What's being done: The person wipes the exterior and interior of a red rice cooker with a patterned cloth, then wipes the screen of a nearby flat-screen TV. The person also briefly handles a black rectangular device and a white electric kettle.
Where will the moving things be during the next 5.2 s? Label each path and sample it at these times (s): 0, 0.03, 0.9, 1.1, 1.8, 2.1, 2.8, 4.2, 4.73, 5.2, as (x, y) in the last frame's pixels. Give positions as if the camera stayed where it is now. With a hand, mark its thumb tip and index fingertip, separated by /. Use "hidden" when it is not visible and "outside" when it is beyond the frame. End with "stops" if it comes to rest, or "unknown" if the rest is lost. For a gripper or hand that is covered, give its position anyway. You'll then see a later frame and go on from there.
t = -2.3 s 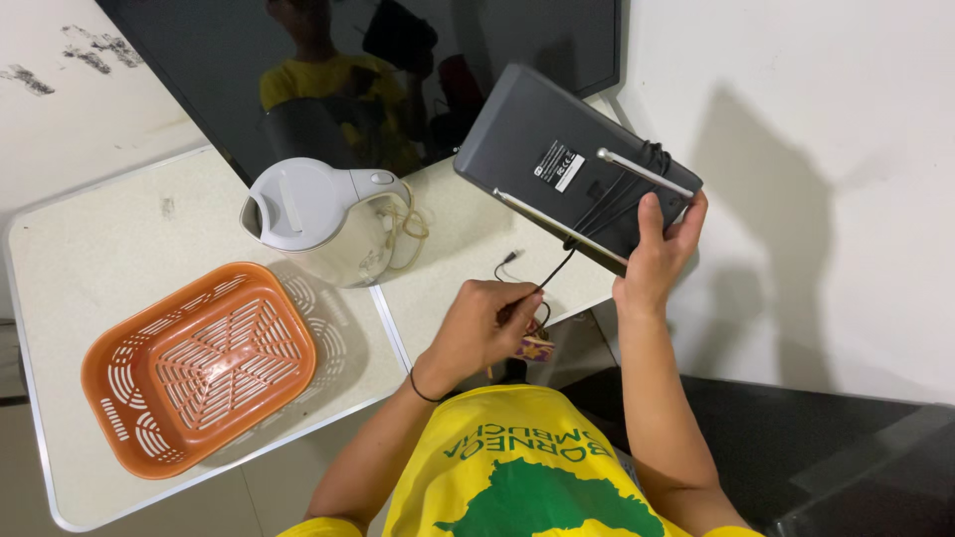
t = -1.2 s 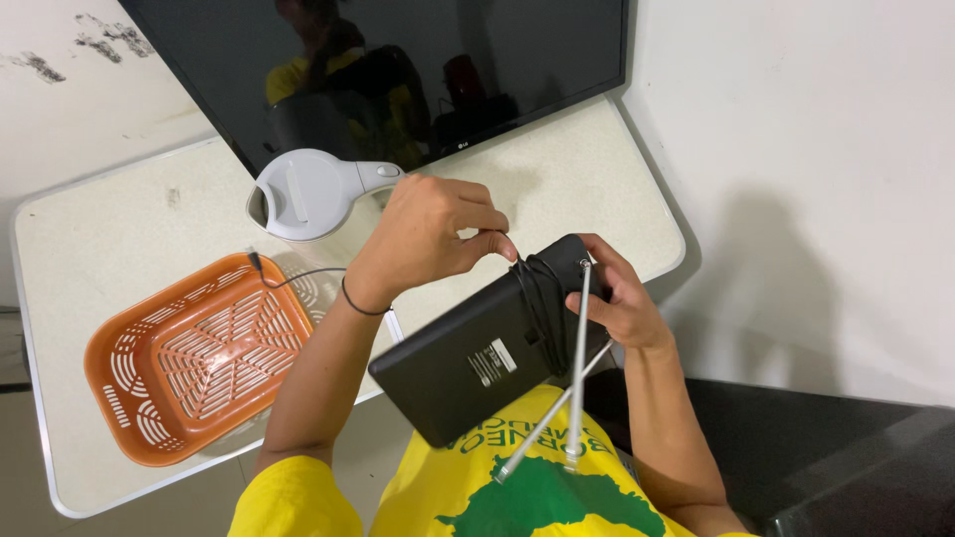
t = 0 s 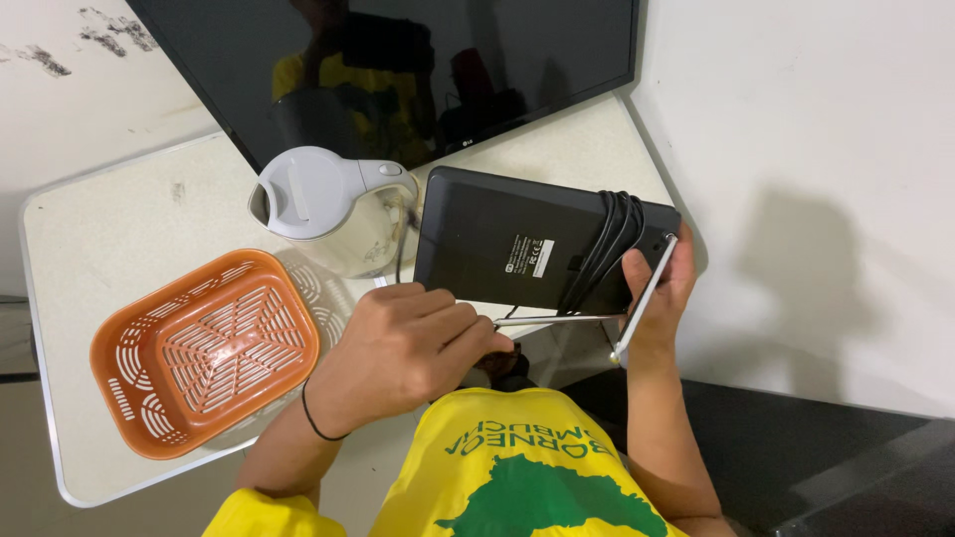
black rectangular TV antenna: (545, 246) (544, 243) (518, 260) (559, 236) (574, 249) (534, 256) (503, 304) (459, 280) (464, 266) (455, 280)
left hand: (502, 346)/(472, 342) (504, 351)/(475, 344) (548, 280)/(522, 269) (500, 263)/(459, 256) (461, 257)/(407, 262) (500, 256)/(455, 259) (572, 250)/(531, 236) (507, 201)/(476, 205) (504, 178)/(473, 189) (498, 195)/(472, 203)
right hand: (628, 253)/(658, 212) (627, 251)/(653, 212) (581, 257)/(605, 214) (641, 244)/(649, 210) (674, 288)/(668, 249) (606, 285)/(650, 239) (552, 306)/(591, 244) (629, 335)/(613, 305) (486, 332)/(600, 264) (519, 323)/(568, 269)

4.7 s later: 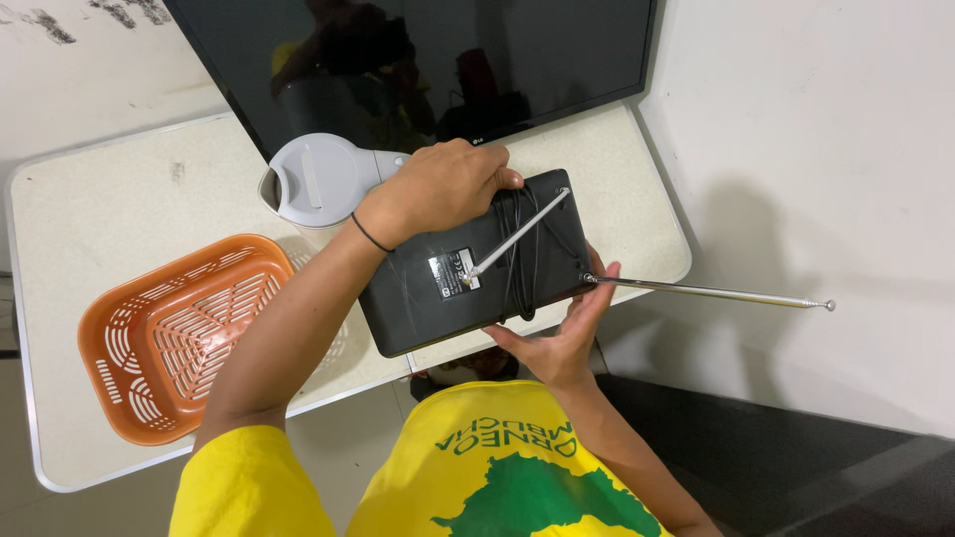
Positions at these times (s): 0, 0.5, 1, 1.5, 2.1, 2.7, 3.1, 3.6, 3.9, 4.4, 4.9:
black rectangular TV antenna: (475, 265) (464, 279) (461, 305) (471, 345) (533, 172) (545, 192) (530, 210) (538, 206) (547, 204) (558, 200) (559, 201)
left hand: (521, 179)/(488, 188) (513, 196)/(486, 203) (519, 231)/(507, 242) (516, 251)/(478, 233) (523, 279)/(533, 271) (542, 296)/(544, 281) (544, 261)/(541, 217) (555, 267)/(553, 248) (574, 299)/(556, 248) (558, 289)/(564, 253) (555, 279)/(562, 231)
right hand: (491, 333)/(611, 270) (524, 326)/(576, 274) (547, 296)/(539, 244) (567, 310)/(547, 268) (659, 221)/(646, 190) (642, 233)/(635, 204) (618, 252)/(619, 230) (619, 263)/(631, 235) (619, 263)/(634, 237) (627, 267)/(647, 238) (606, 263)/(637, 239)

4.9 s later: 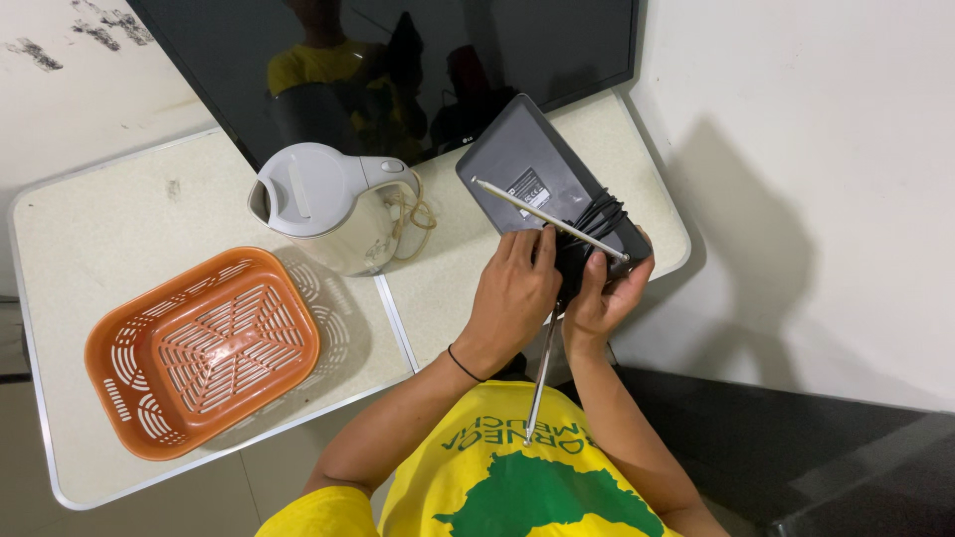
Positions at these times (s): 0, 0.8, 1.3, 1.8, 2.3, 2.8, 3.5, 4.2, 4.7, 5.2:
black rectangular TV antenna: (549, 194) (550, 194) (542, 197) (539, 181) (507, 190) (512, 214) (529, 221) (553, 219) (537, 223) (559, 216)
left hand: (548, 273)/(553, 224) (559, 258)/(567, 230) (546, 254)/(567, 223) (568, 281)/(546, 226) (482, 233)/(472, 194) (474, 232)/(475, 201) (502, 282)/(469, 210) (537, 361)/(503, 244) (541, 305)/(504, 226) (556, 306)/(483, 229)
right hand: (599, 255)/(630, 228) (602, 245)/(627, 221) (596, 247)/(621, 220) (614, 240)/(634, 214) (576, 260)/(591, 224) (573, 301)/(573, 228) (569, 270)/(579, 241) (588, 272)/(595, 244) (572, 281)/(589, 250) (562, 283)/(597, 259)

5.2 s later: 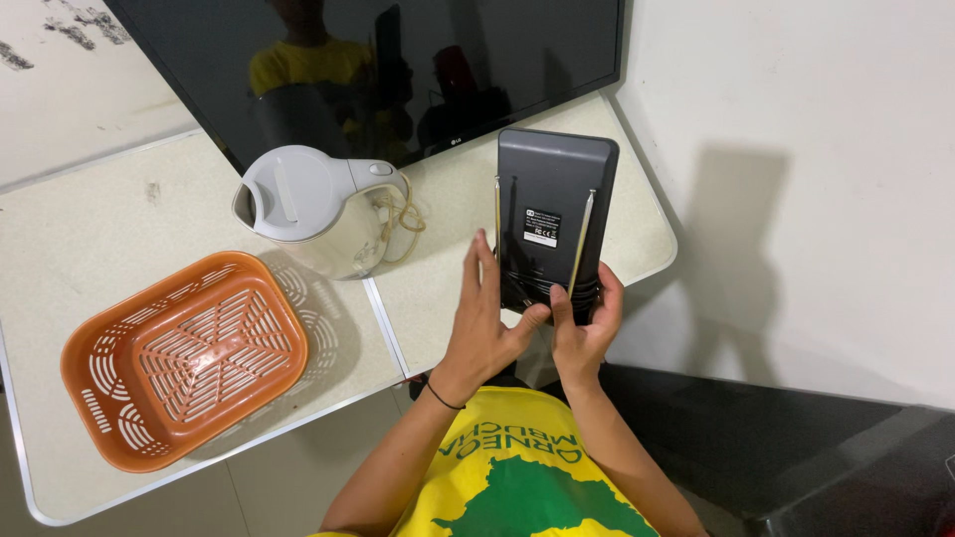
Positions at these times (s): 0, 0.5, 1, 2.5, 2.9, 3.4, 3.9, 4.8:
black rectangular TV antenna: (552, 221) (499, 230) (560, 274) outside outside outside outside outside
left hand: (550, 312)/(476, 234) (523, 309)/(527, 272) (503, 318)/(535, 283) outside outside outside outside outside
right hand: (556, 289)/(590, 264) (504, 331)/(511, 296) (571, 294)/(566, 268) outside outside outside outside outside

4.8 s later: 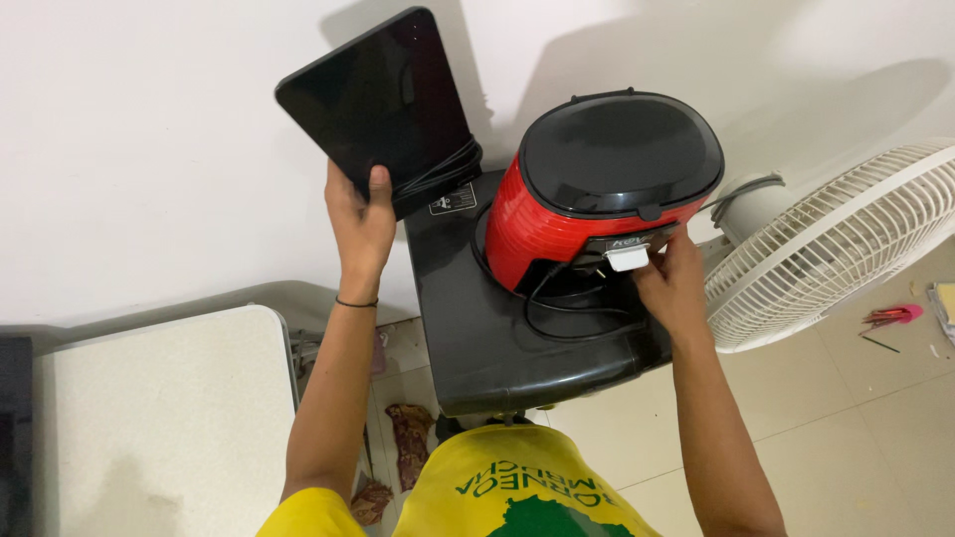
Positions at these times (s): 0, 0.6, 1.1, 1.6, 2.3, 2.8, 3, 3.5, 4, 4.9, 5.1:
black rectangular TV antenna: (385, 112) (488, 77) (504, 71) (503, 63) (504, 93) (504, 93) (504, 93) (504, 93) (504, 93) hidden hidden
red rice cooker: (597, 201) (595, 209) (589, 204) (586, 197) (584, 203) (588, 213) (592, 214) (578, 228) (488, 285) outside outside
left hand: (384, 162)/(362, 133) (465, 122)/(450, 83) (481, 118)/(462, 83) (481, 112)/(460, 86) (454, 216)/(436, 164) (525, 372)/(467, 223) (538, 319)/(477, 216) (520, 314)/(473, 226) (466, 382)/(378, 303) outside outside
right hand: (637, 252)/(647, 216) (639, 266)/(646, 244) (638, 263)/(640, 232) (634, 258)/(640, 221) (619, 265)/(648, 211) (597, 309)/(662, 218) (601, 277)/(650, 213) (601, 265)/(635, 224) (558, 292)/(580, 252) outside/(167, 534) outside

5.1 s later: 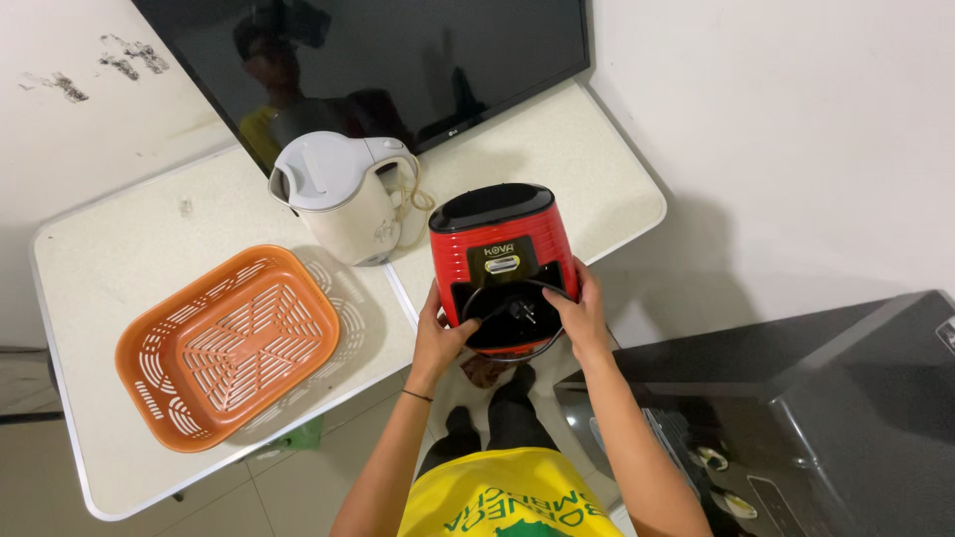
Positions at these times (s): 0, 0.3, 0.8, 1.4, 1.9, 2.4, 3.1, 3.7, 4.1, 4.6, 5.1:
red rice cooker: (503, 268) (475, 242) (491, 163) (464, 145) (463, 180) (575, 126) stops
patterned cloth: (483, 371) (483, 371) (483, 371) (483, 371) (483, 371) (483, 371) (548, 461) hidden hidden hidden (520, 319)
left hand: (476, 323)/(454, 272) (462, 309)/(439, 270) (472, 266)/(454, 252) (465, 239)/(438, 243) (461, 261)/(439, 258) (495, 362)/(496, 366) (546, 481)/(549, 483) (544, 445)/(544, 447) (542, 436)/(541, 439) (544, 412)/(541, 417) (495, 268)/(489, 263)
right hand: (546, 292)/(562, 257) (524, 277)/(532, 254) (529, 242)/(533, 235) (520, 228)/(533, 224) (534, 239)/(548, 235) (524, 349)/(531, 335) (548, 509)/(544, 509) (552, 481)/(546, 481) (552, 461)/(544, 462) (545, 421)/(536, 423) (541, 256)/(537, 249)

